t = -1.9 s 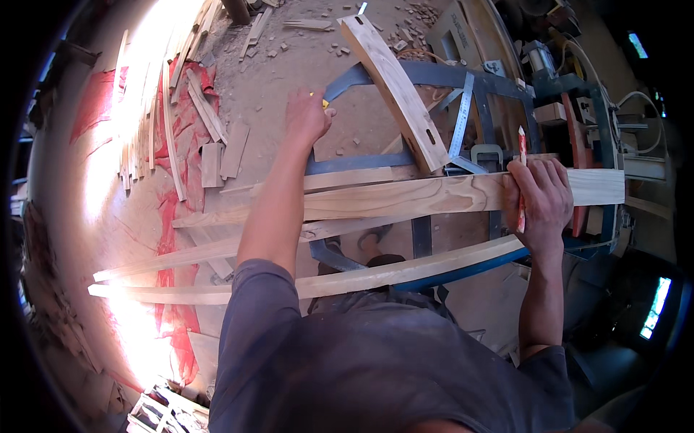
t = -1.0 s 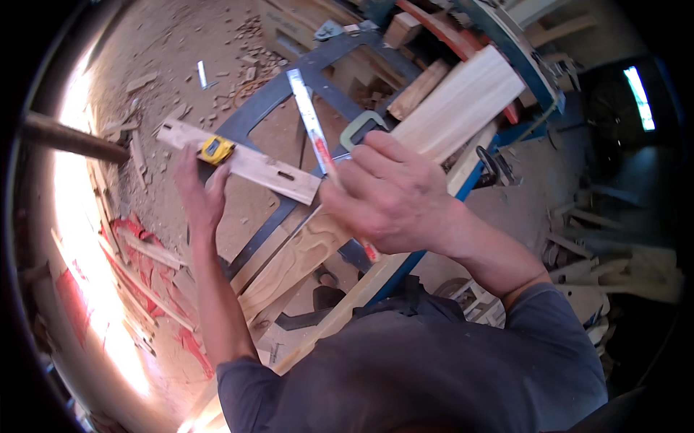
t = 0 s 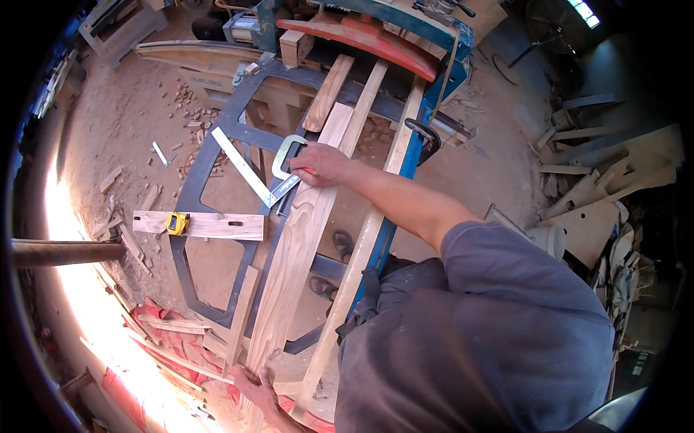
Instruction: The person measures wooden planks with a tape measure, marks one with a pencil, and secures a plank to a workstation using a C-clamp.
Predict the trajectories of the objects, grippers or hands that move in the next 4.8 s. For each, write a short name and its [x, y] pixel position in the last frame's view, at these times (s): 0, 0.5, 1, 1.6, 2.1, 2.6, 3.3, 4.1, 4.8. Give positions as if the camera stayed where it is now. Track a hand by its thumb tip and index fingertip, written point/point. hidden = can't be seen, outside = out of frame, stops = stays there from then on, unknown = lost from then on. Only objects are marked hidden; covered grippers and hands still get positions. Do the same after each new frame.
red carpenter pencil: [307, 171] [323, 170] [317, 176] [327, 160] [323, 153] [357, 107] [363, 115] [370, 140] [352, 149]
long plank with wavy grain: [284, 276] [294, 281] [295, 268] [271, 316] [263, 351] [269, 325] [287, 307] [324, 283] [315, 254]
left hand: [264, 369]/[238, 366] [296, 349]/[277, 342] [313, 323]/[296, 307] [337, 285]/[324, 298] [291, 308]/[268, 302] [316, 251]/[293, 241] [335, 214]/[317, 210] [333, 226]/[326, 229] [310, 249]/[305, 247]
right hand: [300, 173]/[299, 173] [320, 170]/[319, 169] [324, 187]/[319, 181] [344, 173]/[322, 166] [345, 164]/[323, 158] [371, 115]/[351, 108] [370, 125]/[354, 118] [370, 149]/[362, 139] [358, 160]/[348, 148]

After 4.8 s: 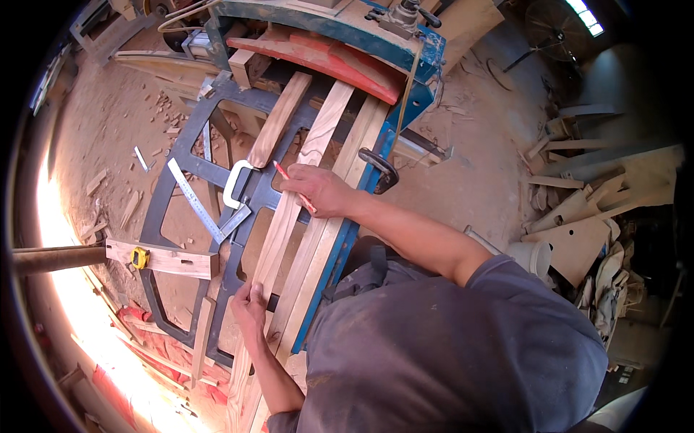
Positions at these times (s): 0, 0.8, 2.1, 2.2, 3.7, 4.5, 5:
red carpenter pencil: [295, 188] [358, 210] [441, 105] [438, 101] [426, 94] [437, 94] [451, 66]
long pale plank with a knot: [293, 287] [315, 249] [364, 95] [365, 93] [368, 88] [367, 85] [369, 80]
left hand: [258, 284]/[255, 280] [315, 235]/[304, 221] [294, 184]/[298, 194] [293, 184]/[297, 194] [300, 192]/[305, 196] [295, 184]/[298, 186] [298, 175]/[300, 175]
right hand: [302, 199]/[289, 189] [354, 218]/[348, 210] [433, 97]/[431, 102] [430, 95]/[428, 99] [420, 87]/[413, 90] [431, 88]/[424, 89] [447, 57]/[438, 57]

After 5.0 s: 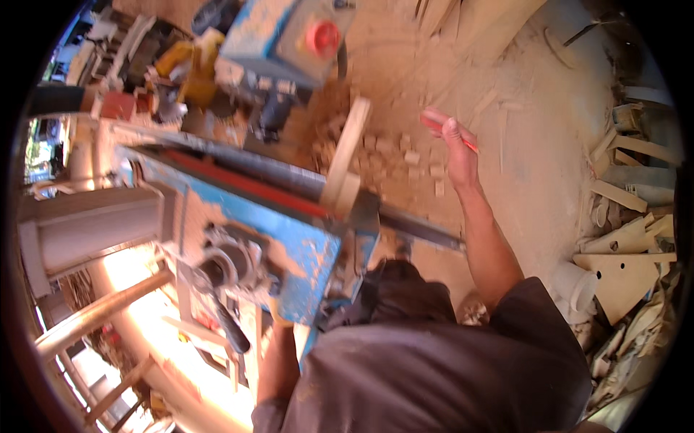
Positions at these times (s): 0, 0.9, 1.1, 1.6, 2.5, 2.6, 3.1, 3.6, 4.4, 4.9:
red carpenter pencil: [453, 133] hidden hidden [454, 180] [330, 330] [322, 322] [308, 305] [315, 316] [335, 337] [218, 330]
long pale plank with a knot: [347, 146] [348, 150] [346, 148] [337, 149] [324, 148] [322, 148] [309, 162] [309, 154] [249, 370] [249, 370]
blue metal sliding saw table: [244, 222] [244, 222] [244, 222] [244, 222] [242, 223] [240, 220] [233, 217] [228, 204] [236, 285] [236, 285]
left hand: [285, 282]/[291, 272] [294, 283]/[303, 270] [279, 282]/[289, 268] [271, 284]/[279, 273] [273, 279]/[278, 271] [270, 278]/[275, 269] [261, 277]/[264, 269] [272, 269]/[274, 263] [310, 327]/[295, 327] [262, 382]/[253, 382]
right hand: [444, 120]/[431, 115] [329, 3]/[340, 7] outside/[352, 11] [451, 160]/[426, 159] [311, 338]/[303, 334] [306, 330]/[299, 325] [292, 318]/[286, 314] [306, 331]/[305, 327] [331, 346]/[330, 340] [220, 335]/[215, 332]

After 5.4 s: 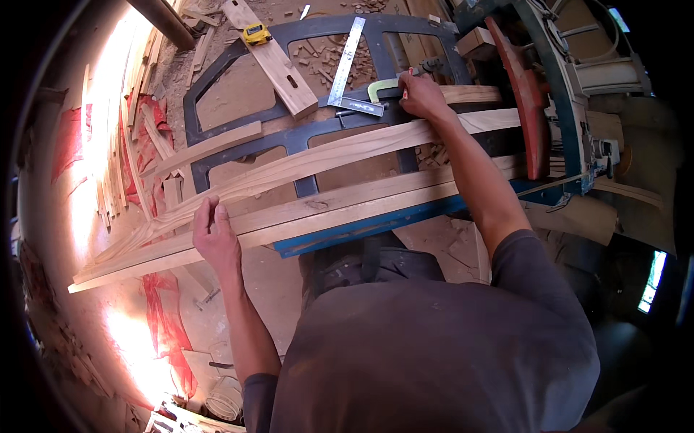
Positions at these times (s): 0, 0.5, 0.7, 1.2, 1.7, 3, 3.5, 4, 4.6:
red carpenter pencil: [408, 83] [360, 86] [392, 72] [398, 81] [416, 74] [254, 76] [160, 221] [136, 307] [95, 330]
pale green C-clamp: [383, 87] [403, 86] [376, 90] [384, 93] [404, 96] [178, 160] [150, 361] [115, 348] [79, 338]
short thin wooden strip: [203, 149] [203, 149] [203, 150] [204, 147] [204, 147] [204, 147] [200, 135] [106, 321] [78, 343]
left hand: [220, 206]/[212, 195] [221, 168]/[212, 145] [216, 160]/[219, 132] [311, 121]/[312, 102] [387, 125]/[388, 108] [196, 202]/[199, 203] [163, 359]/[162, 356] [124, 353]/[119, 341] [87, 346]/[86, 334]
right hand: [405, 95]/[403, 86] [360, 99]/[358, 90] [392, 91]/[389, 81] [405, 86]/[401, 85] [428, 86]/[415, 78] [243, 95]/[246, 87] [257, 105]/[250, 102] [140, 317]/[137, 311] [102, 343]/[95, 333]

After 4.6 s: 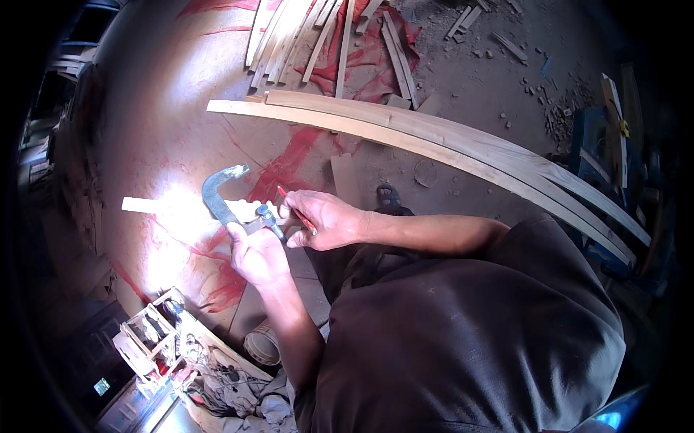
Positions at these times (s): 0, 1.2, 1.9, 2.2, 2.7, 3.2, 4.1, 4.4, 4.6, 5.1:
red carpenter pencil: [297, 210] [271, 236] [237, 264] [233, 227] [237, 156] [254, 143] [242, 196] [233, 209] [223, 206] [232, 264]
pale green C-clamp: [216, 201] [285, 187] [263, 250] [248, 194] [225, 117] [241, 112] [260, 129] [253, 145] [253, 149] [274, 229]
short thin wooden strip: [201, 209] [171, 63] [236, 97] [232, 100] [230, 97] [222, 97] [229, 98] [235, 98] stops
left hand: [227, 226]/[238, 203] [177, 70]/[184, 58] [241, 101]/[256, 95] [241, 102]/[256, 101] [242, 98]/[257, 97] [248, 83]/[245, 101] [238, 103]/[260, 99] stops
right hand: [293, 240]/[292, 215] [263, 222]/[276, 218] [239, 262]/[248, 264] [227, 217]/[236, 217] [228, 148]/[233, 142] [248, 139]/[248, 134] [244, 174]/[244, 174] [237, 192]/[240, 190] [221, 193]/[228, 191] [241, 256]/[246, 255]

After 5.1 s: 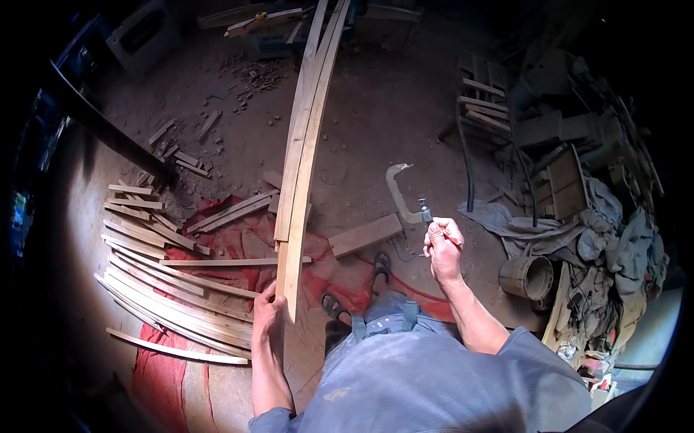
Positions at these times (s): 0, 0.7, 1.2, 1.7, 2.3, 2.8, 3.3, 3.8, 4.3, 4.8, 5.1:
red carpenter pencil: [445, 234] [436, 224] [428, 222] [391, 278] [377, 292] [418, 243] [407, 239] [385, 268] [370, 287] [335, 269] [337, 263]
pale green C-clamp: [397, 195] [385, 176] [375, 187] [330, 267] [325, 264] [421, 172] [368, 193] [351, 234] [321, 275] [297, 282] [298, 290]
short thin wooden strip: [280, 298] [278, 294] [279, 295] [272, 303] [266, 279] [272, 286] [261, 307] [269, 295] [277, 293] stops
left hand: [283, 300]/[282, 279] [283, 303]/[281, 282] [284, 300]/[280, 281] [296, 294]/[290, 296] [302, 293]/[298, 277] [299, 280]/[287, 265] [249, 292]/[269, 294] [269, 284]/[271, 277] [279, 280]/[279, 276] [264, 279]/[280, 280] [269, 276]/[283, 284]
right hand: [432, 223]/[430, 223] [426, 221]/[429, 225] [414, 221]/[419, 224] [377, 287]/[386, 284] [373, 305]/[371, 294] [435, 236]/[416, 245] [411, 239]/[401, 242] [396, 258]/[381, 265] [371, 284]/[366, 293] [334, 259]/[332, 269] [331, 270]/[329, 276]

